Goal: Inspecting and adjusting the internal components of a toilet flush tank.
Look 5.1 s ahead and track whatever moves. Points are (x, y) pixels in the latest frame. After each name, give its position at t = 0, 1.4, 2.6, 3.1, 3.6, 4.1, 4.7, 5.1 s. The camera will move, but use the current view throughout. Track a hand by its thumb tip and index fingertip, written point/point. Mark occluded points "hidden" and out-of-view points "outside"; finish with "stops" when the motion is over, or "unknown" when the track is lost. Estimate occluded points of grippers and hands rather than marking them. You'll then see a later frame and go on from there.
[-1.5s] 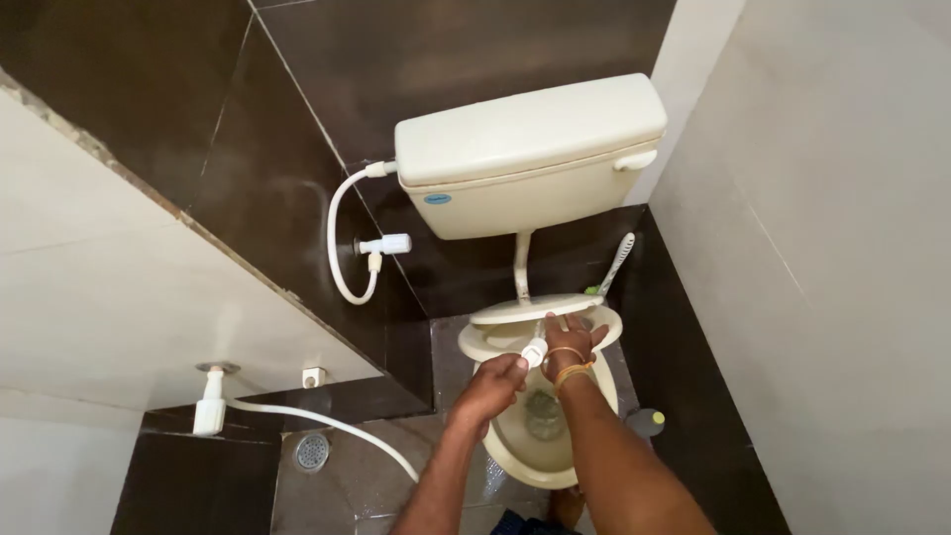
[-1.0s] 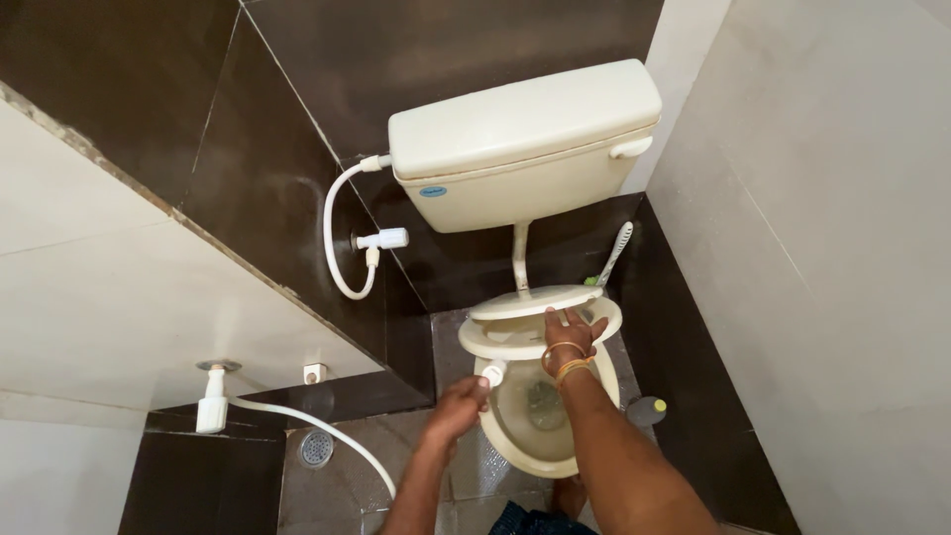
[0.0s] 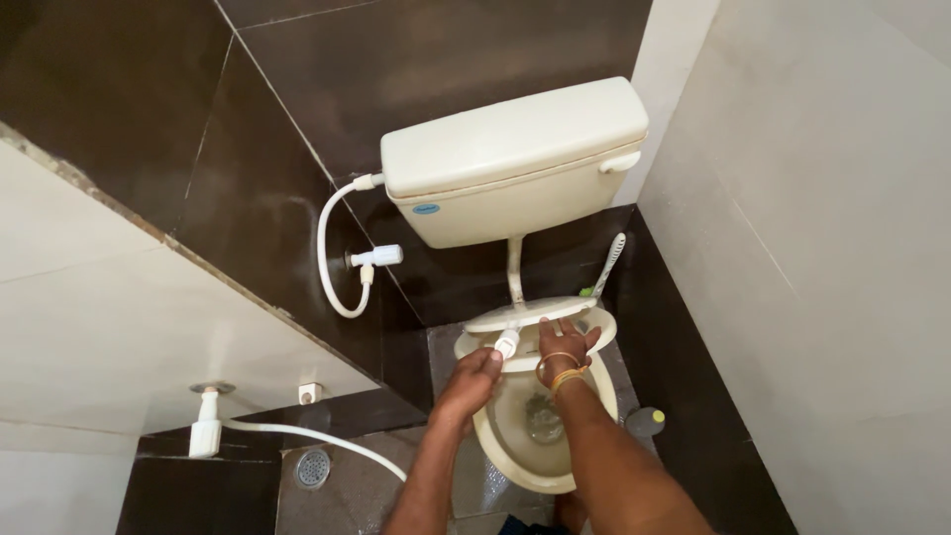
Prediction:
white handheld bidet sprayer: (505, 346) (575, 335) (511, 394) (545, 381) (577, 371) (560, 385) (487, 397) (468, 370)
cream toilet seat with lid: (532, 325) (544, 316) (537, 340) (543, 347) (541, 346) (542, 345) (532, 322) (526, 283)
left hand: (498, 354)/(508, 360) (563, 337)/(570, 350) (505, 404)/(508, 399) (542, 388)/(540, 383) (571, 378)/(572, 376) (555, 389)/(559, 398) (480, 405)/(486, 406) (463, 375)/(471, 379)
right hand: (540, 318)/(559, 319) (558, 317)/(605, 320) (562, 373)/(607, 362) (568, 394)/(600, 378) (563, 393)/(605, 382) (566, 396)/(584, 385) (548, 335)/(590, 327) (543, 274)/(546, 272)

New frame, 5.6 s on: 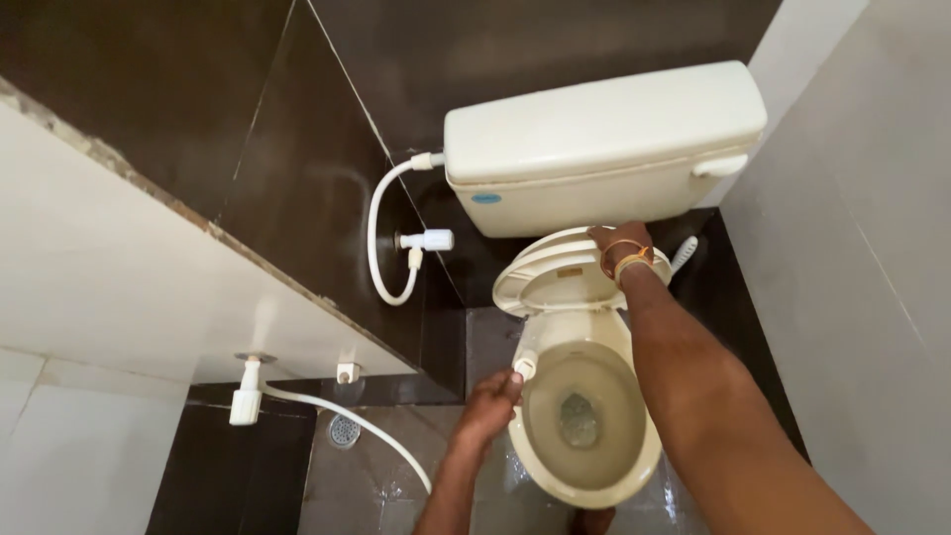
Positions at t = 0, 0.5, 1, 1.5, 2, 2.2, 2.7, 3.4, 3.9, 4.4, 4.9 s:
white handheld bidet sprayer: (523, 367) (523, 355) (556, 329) (584, 331) (589, 329) (588, 324) (586, 336) (556, 390) (582, 442) (635, 461) (678, 405)
left hand: (518, 376)/(525, 379) (519, 364)/(527, 370) (550, 337)/(559, 344) (555, 332)/(568, 349) (545, 352)/(567, 362) (547, 348)/(563, 354) (542, 353)/(559, 363) (521, 382)/(544, 404) (517, 398)/(534, 415) (549, 397)/(559, 414) (554, 383)/(567, 402)
right hand: (589, 229)/(614, 237) (597, 230)/(633, 227) (577, 328)/(544, 336) (587, 333)/(560, 332) (584, 332)/(564, 342) (582, 328)/(563, 340) (578, 336)/(560, 352) (561, 371)/(528, 396) (595, 419)/(575, 432) (656, 441)/(627, 442) (706, 396)/(662, 400)

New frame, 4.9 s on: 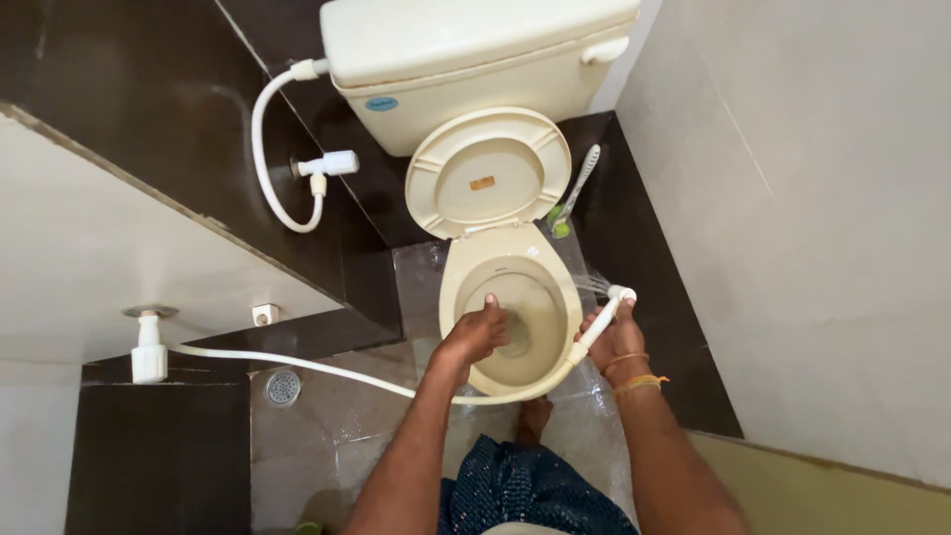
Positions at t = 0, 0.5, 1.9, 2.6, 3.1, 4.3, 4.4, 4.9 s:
white handheld bidet sprayer: (608, 311) (602, 300) (532, 336) (517, 301) (502, 256) (515, 191) (518, 185) (477, 115)
left hand: (493, 296)/(507, 318) (468, 294)/(488, 315) (470, 283)/(490, 302) (509, 296)/(523, 312) (504, 266)/(492, 270) (527, 200)/(518, 209) (531, 195)/(521, 203) (509, 134)/(483, 141)
right hand: (631, 299)/(594, 309) (629, 289)/(598, 299) (555, 313)/(522, 344) (550, 277)/(495, 301) (526, 261)/(492, 257) (523, 231)/(509, 213) (538, 213)/(523, 191) outside/(640, 14)

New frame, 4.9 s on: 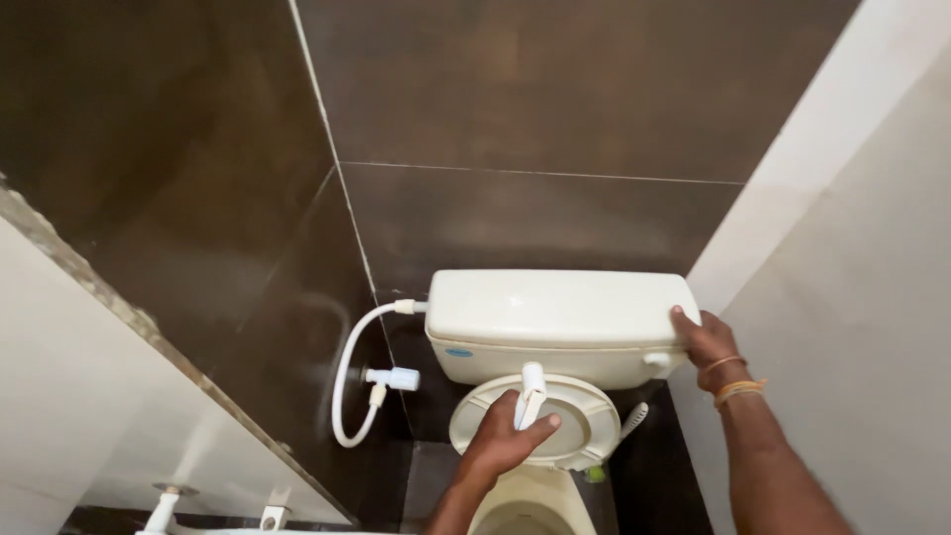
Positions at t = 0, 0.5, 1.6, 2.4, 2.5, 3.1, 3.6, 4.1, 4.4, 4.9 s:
white handheld bidet sprayer: (530, 391) (536, 336) (484, 335) (493, 331) (495, 329) (586, 399) (554, 395) (413, 320) (395, 345) (380, 395)
cream flush tank lid: (562, 308) (557, 297) (538, 309) (558, 289) (567, 283) (583, 246) (585, 246) (579, 271) (603, 326) (629, 429)
left hand: (556, 419)/(532, 409) (553, 361)/(530, 345) (507, 352)/(491, 342) (518, 345)/(499, 338) (520, 345)/(501, 328) (610, 423)/(586, 409) (580, 418)/(556, 398) (439, 326)/(435, 322) (425, 356)/(420, 354) (404, 396)/(405, 395)
right hand: (672, 307)/(675, 312) (680, 290)/(689, 288) (679, 321)/(671, 306) (716, 262)/(676, 259) (706, 268)/(684, 252) (717, 211)/(705, 193) (720, 192)/(715, 192) (694, 228)/(699, 231) (749, 315)/(761, 271) (812, 473)/(806, 472)

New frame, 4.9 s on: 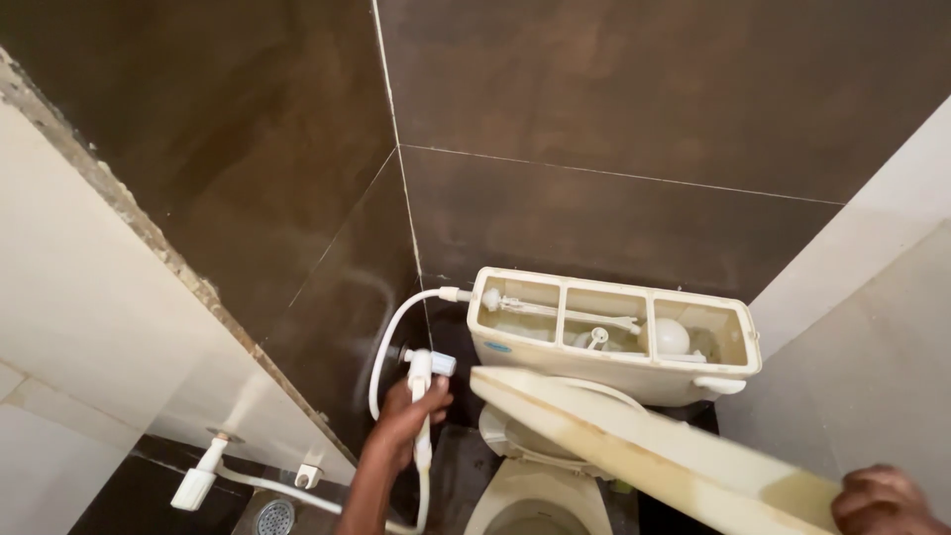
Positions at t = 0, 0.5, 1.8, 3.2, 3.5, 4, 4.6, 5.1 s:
white handheld bidet sprayer: (421, 377) (419, 368) (511, 468) (432, 493) (422, 489) (551, 478) (485, 481) (519, 459)
cream flush tank lid: (661, 453) (670, 420) (454, 459) (486, 408) (510, 405) (497, 409) (509, 404) (503, 411)
left hand: (443, 381)/(443, 381) (448, 385)/(443, 382) (530, 504)/(511, 471) (454, 526)/(441, 504) (446, 519)/(435, 501) (559, 528)/(549, 489) (500, 524)/(487, 502) (538, 500)/(525, 469)
right hand: (862, 532)/(855, 531) (847, 485)/(871, 462) (512, 387)/(504, 359) (562, 393)/(566, 354) (594, 411)/(602, 364) (578, 426)/(596, 381) (588, 423)/(609, 381) (583, 423)/(597, 377)

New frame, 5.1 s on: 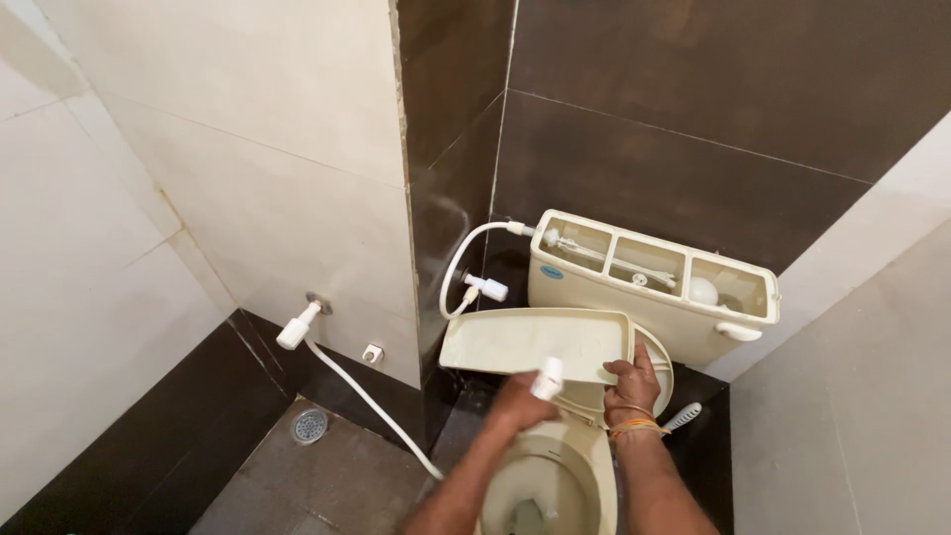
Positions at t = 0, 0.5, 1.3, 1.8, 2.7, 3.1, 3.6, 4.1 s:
white handheld bidet sprayer: (547, 380) (514, 375) (537, 396) (522, 380) (484, 373) (474, 362) (444, 301) (443, 277)
cream flush tank lid: (538, 343) (539, 342) (547, 333) (548, 295) (550, 335) (569, 328) (655, 266) (632, 262)
left hand: (558, 415)/(550, 391) (529, 408)/(523, 385) (546, 435)/(534, 409) (534, 417)/(524, 393) (501, 406)/(490, 387) (498, 366)/(499, 367) (472, 299)/(468, 303) (465, 256)/(463, 262)
right hand: (609, 364)/(628, 330) (609, 362)/(629, 328) (619, 345)/(637, 314) (632, 289)/(624, 251) (643, 335)/(659, 318) (671, 324)/(688, 307) (808, 270)/(819, 246) (786, 253)/(793, 235)

